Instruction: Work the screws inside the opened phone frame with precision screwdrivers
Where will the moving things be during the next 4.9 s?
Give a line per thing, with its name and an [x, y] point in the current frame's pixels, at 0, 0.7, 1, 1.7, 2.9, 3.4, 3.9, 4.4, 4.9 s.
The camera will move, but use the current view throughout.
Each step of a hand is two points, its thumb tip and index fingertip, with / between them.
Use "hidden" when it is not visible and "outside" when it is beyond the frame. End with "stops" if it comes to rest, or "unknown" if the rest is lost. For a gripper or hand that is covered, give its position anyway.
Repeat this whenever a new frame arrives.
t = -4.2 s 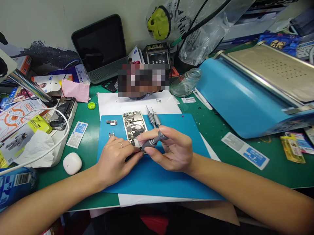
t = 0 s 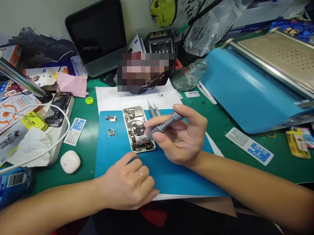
gray precision screwdriver: [164, 125] [147, 139] [145, 140] [142, 143] [142, 145] [141, 145] [140, 145] [141, 144] [137, 147]
left hand: [159, 185]/[141, 183] [158, 192]/[141, 181] stops
right hand: [154, 137]/[177, 110] [144, 145]/[144, 130] [142, 146]/[142, 132] [145, 147]/[139, 140] [151, 149]/[138, 145] [147, 149]/[138, 148] [147, 149]/[138, 147] [146, 146]/[138, 145] [143, 148]/[136, 147]

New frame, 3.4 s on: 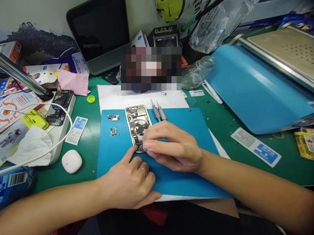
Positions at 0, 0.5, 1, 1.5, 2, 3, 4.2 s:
gray precision screwdriver: [146, 146] [144, 146] [145, 145] [142, 148] [142, 147] [152, 145] [161, 135]
right hand: [151, 150]/[143, 149] [151, 150]/[143, 148] [150, 147]/[142, 145] [147, 149]/[141, 148] [145, 149]/[141, 145] [148, 148]/[149, 137] [149, 143]/[167, 117]

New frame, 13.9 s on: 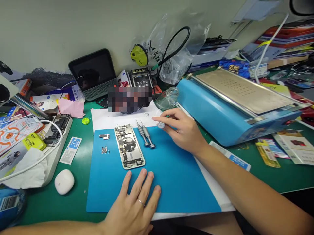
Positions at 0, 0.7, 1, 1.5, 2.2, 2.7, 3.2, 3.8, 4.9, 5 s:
gray precision screwdriver: [160, 125] [152, 131] [149, 132] stops
right hand: [161, 123]/[151, 119] [157, 133]/[149, 136] [152, 139]/[145, 135] [152, 150]/[145, 137] [152, 146]/[145, 137] [152, 148]/[145, 139] [153, 149]/[146, 140] [153, 149]/[146, 139] [155, 147]/[148, 145] [154, 147]/[147, 146]

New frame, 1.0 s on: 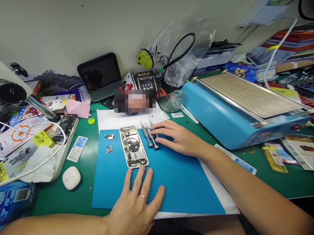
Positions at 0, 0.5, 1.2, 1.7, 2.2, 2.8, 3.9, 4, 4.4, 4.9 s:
right hand: [156, 139]/[149, 135] [156, 150]/[149, 138] [156, 147]/[150, 138] [156, 149]/[150, 140] [157, 150]/[150, 140] [157, 149]/[150, 140] [159, 148]/[152, 145] [158, 147]/[152, 146] [156, 147]/[150, 146] [159, 147]/[149, 145]

